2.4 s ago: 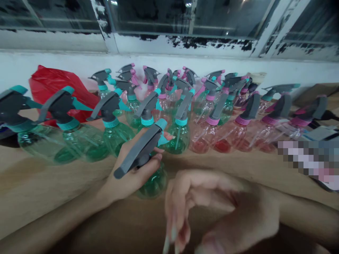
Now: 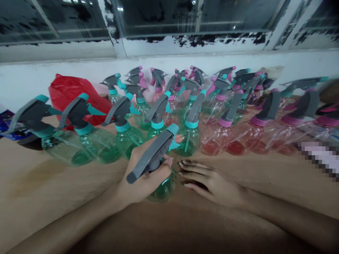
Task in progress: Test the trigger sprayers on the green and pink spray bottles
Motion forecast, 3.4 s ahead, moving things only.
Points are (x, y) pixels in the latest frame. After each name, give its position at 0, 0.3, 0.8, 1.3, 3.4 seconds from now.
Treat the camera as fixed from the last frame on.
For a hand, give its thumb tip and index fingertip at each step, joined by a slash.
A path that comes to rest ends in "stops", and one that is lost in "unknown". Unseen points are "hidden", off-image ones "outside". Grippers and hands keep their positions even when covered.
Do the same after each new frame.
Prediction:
left hand: (168, 161)/(179, 145) (168, 160)/(178, 144) (167, 158)/(170, 160) (167, 162)/(179, 146) unknown

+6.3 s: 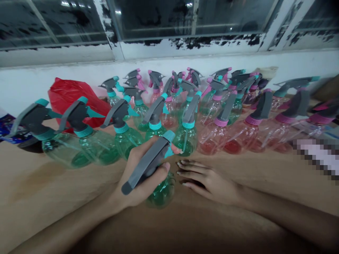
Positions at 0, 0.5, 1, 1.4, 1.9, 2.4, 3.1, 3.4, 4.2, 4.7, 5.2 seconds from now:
green spray bottle with grey and teal trigger: (156, 176) (157, 176) (158, 176) (159, 176) (114, 205) outside (26, 156) (26, 156) (24, 157) (22, 151) (22, 151)
green spray bottle with grey and teal trigger: (56, 142) (56, 142) (56, 142) (56, 142) (56, 142) (56, 142) (56, 142) (56, 142) (51, 162) (14, 240) (126, 201)
left hand: (167, 163)/(178, 153) (171, 162)/(179, 147) (171, 163)/(174, 163) (176, 174)/(173, 157) (126, 223)/(125, 180) outside (22, 160)/(21, 148) (23, 160)/(15, 148) (25, 169)/(8, 153) outside (130, 192)/(123, 157)
right hand: (188, 186)/(178, 175) (188, 187)/(178, 176) (187, 186)/(178, 175) (187, 186)/(177, 175) (183, 188)/(175, 181) (26, 214)/(19, 196) (34, 167)/(48, 162) (34, 168)/(44, 168) (31, 176)/(38, 164) outside/(8, 249) (115, 231)/(132, 191)

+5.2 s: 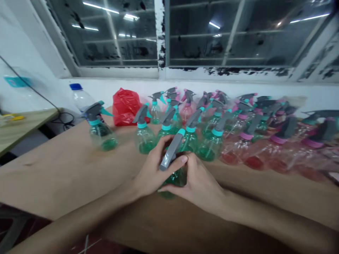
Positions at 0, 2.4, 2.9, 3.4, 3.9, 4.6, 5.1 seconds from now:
green spray bottle with grey and teal trigger: (172, 171) (194, 162) stops
left hand: (185, 159)/(179, 139) (204, 158)/(215, 144) (204, 158)/(213, 151) (201, 156)/(210, 147) (202, 158)/(212, 147) (200, 160)/(211, 150) (200, 158)/(210, 151)
right hand: (163, 188)/(177, 165) (207, 183)/(198, 172) stops

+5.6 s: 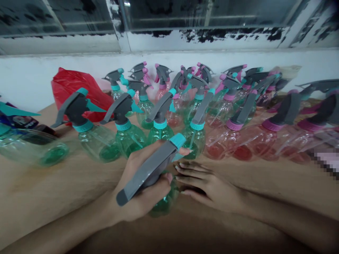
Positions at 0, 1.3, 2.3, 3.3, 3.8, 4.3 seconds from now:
left hand: (169, 176)/(186, 158) (168, 176)/(184, 161) (168, 173)/(176, 166) (168, 178)/(186, 157) (168, 177)/(176, 168) (173, 172)/(182, 150)

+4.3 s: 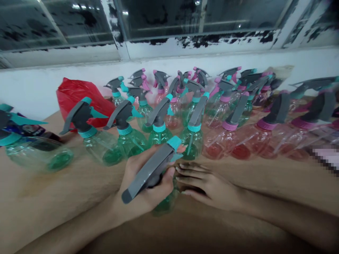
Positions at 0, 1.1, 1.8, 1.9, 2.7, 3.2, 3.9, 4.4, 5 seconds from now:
green spray bottle with grey and teal trigger: (159, 183) hidden (46, 175) (48, 172) (63, 153) (57, 149) stops
green spray bottle with grey and teal trigger: (95, 139) (95, 139) (95, 139) (95, 139) (94, 149) (82, 169) outside (151, 193) (154, 183)
right hand: (187, 195)/(176, 181) (157, 182)/(153, 170) (76, 165)/(93, 138) (77, 161)/(97, 136) (84, 152)/(97, 137) (66, 178)/(94, 155) outside/(104, 216) (183, 212)/(178, 181) (190, 194)/(182, 176)

